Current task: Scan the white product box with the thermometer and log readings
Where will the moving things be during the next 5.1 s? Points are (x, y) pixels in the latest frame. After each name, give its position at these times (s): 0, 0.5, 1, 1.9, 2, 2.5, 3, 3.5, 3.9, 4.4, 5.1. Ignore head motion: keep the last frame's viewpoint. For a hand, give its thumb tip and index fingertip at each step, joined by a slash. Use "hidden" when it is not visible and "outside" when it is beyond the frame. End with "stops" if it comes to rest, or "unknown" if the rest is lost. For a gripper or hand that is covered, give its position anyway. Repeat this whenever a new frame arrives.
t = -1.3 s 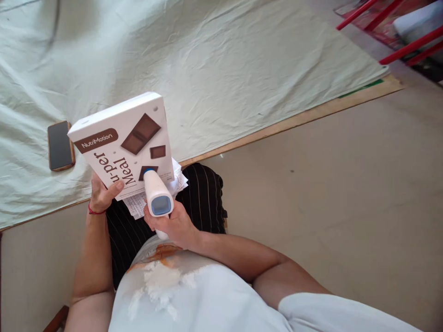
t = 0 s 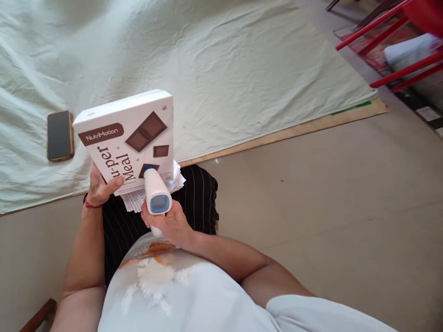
white Super Meal product box: (129, 141) (127, 145) (123, 146) (101, 97) stops
white and blue infrared thermometer: (156, 195) (157, 195) (219, 122) (208, 123) stops
black pen: hidden hidden hidden (162, 148) (160, 148) (161, 122) (166, 139) (165, 140) (167, 139) stops
left hand: (123, 180)/(117, 155) (124, 181)/(116, 154) (121, 177)/(115, 154) (110, 136)/(89, 117) (111, 140)/(83, 125) (149, 175)/(139, 154) stops
right hand: (139, 216)/(146, 210) (139, 215)/(148, 211) (200, 149)/(206, 143) (168, 133)/(162, 139) (170, 135)/(167, 140) (135, 138)/(140, 136) (142, 145)/(148, 147) (143, 146)/(147, 148) (144, 145)/(148, 147) stops

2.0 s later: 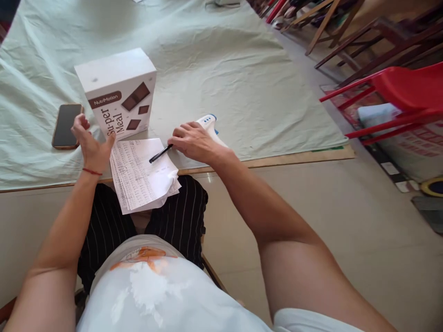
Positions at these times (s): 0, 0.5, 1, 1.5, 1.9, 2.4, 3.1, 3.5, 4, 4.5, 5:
black pen: (161, 153) (167, 128) (170, 145) (168, 146) (170, 145) (169, 145) (171, 144) stops
left hand: (118, 137)/(94, 117) (147, 177)/(141, 155) stops
right hand: (173, 143)/(169, 148) (141, 138)/(145, 137) (146, 147)/(151, 150) (146, 148)/(150, 151) (147, 147)/(151, 150) (148, 149)/(151, 150) (150, 147)/(152, 149) stops

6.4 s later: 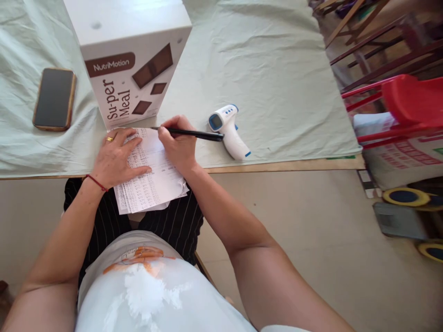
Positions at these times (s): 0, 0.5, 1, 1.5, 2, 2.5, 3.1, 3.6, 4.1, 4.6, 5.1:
white Super Meal product box: (129, 56) (129, 56) (129, 59) (101, 63) (111, 76) (111, 74) (95, 66) (130, 120) (124, 126) (131, 131) (133, 134)
white and blue infrared thermometer: (229, 131) (229, 131) (229, 131) (229, 131) (229, 131) (229, 131) (224, 122) (176, 199) (161, 194) (156, 191) (153, 195)
black pen: (188, 133) (172, 154) (170, 158) (169, 158) (170, 157) (173, 144) (173, 144) (173, 144) (173, 144) hidden hidden
left hand: (148, 169)/(142, 143) (143, 166)/(139, 144) (125, 118)/(97, 82) (103, 120)/(86, 107) (112, 128)/(97, 106) (110, 125)/(97, 103) (93, 134)/(93, 121) (113, 160)/(107, 139) (116, 168)/(101, 141) (120, 171)/(108, 142) (120, 173)/(113, 151)
right hand: (160, 126)/(159, 131) (160, 144)/(154, 136) (158, 144)/(150, 141) (158, 145)/(148, 144) (166, 145)/(152, 137) (208, 134)/(206, 114) (212, 131)/(222, 124) (158, 225)/(154, 208) (141, 214)/(147, 207) (139, 211)/(141, 201) (134, 212)/(136, 205)

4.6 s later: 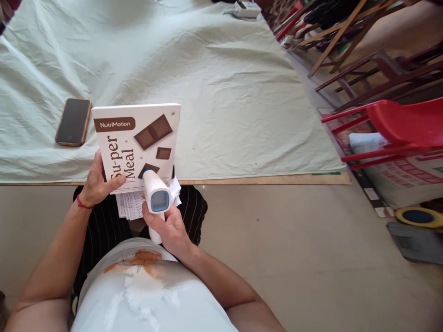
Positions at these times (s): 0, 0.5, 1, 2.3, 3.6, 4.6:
white and blue infrared thermometer: (156, 195) (153, 199) (154, 198) (155, 195) (216, 155) (222, 154)
right hand: (141, 214)/(143, 207) (137, 216)/(138, 211) (137, 215)/(138, 212) (135, 212)/(141, 211) (190, 175)/(194, 168) (184, 143)/(178, 132)

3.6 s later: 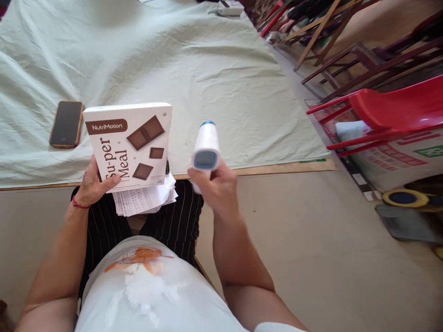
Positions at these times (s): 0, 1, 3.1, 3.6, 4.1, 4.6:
white Super Meal product box: (129, 146) (129, 148) (121, 103) stops
black pen: hidden (179, 137) (168, 159) (175, 159) (168, 153) (167, 156)
left hand: (121, 178)/(115, 159) (120, 178)/(113, 159) (149, 201)/(147, 197) (138, 171)/(136, 159) stops
right hand: (183, 170)/(187, 164) (177, 141)/(170, 131) (152, 163)/(150, 158) (168, 153)/(150, 144) (145, 151)/(149, 153) (147, 153)/(151, 156)

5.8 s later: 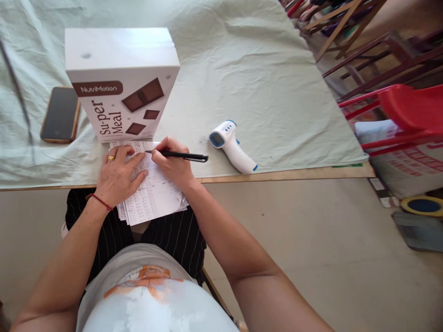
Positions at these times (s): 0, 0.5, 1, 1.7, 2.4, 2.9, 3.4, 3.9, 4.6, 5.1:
white Super Meal product box: (124, 85) (124, 85) (124, 85) (124, 85) (124, 85) (124, 85) (122, 90) (120, 95) (131, 126) (130, 129)
white and blue infrared thermometer: (231, 147) (231, 147) (231, 147) (231, 147) (231, 147) (231, 147) (231, 147) (231, 147) (223, 140) (220, 141)
right hand: (155, 152)/(158, 156) (156, 151)/(159, 155) (156, 150)/(159, 155) (160, 150)/(161, 154) (159, 149)/(161, 154) (160, 147)/(162, 152) (168, 150)/(163, 142) (172, 153)/(160, 134) (214, 149)/(221, 131) (214, 153)/(225, 144)

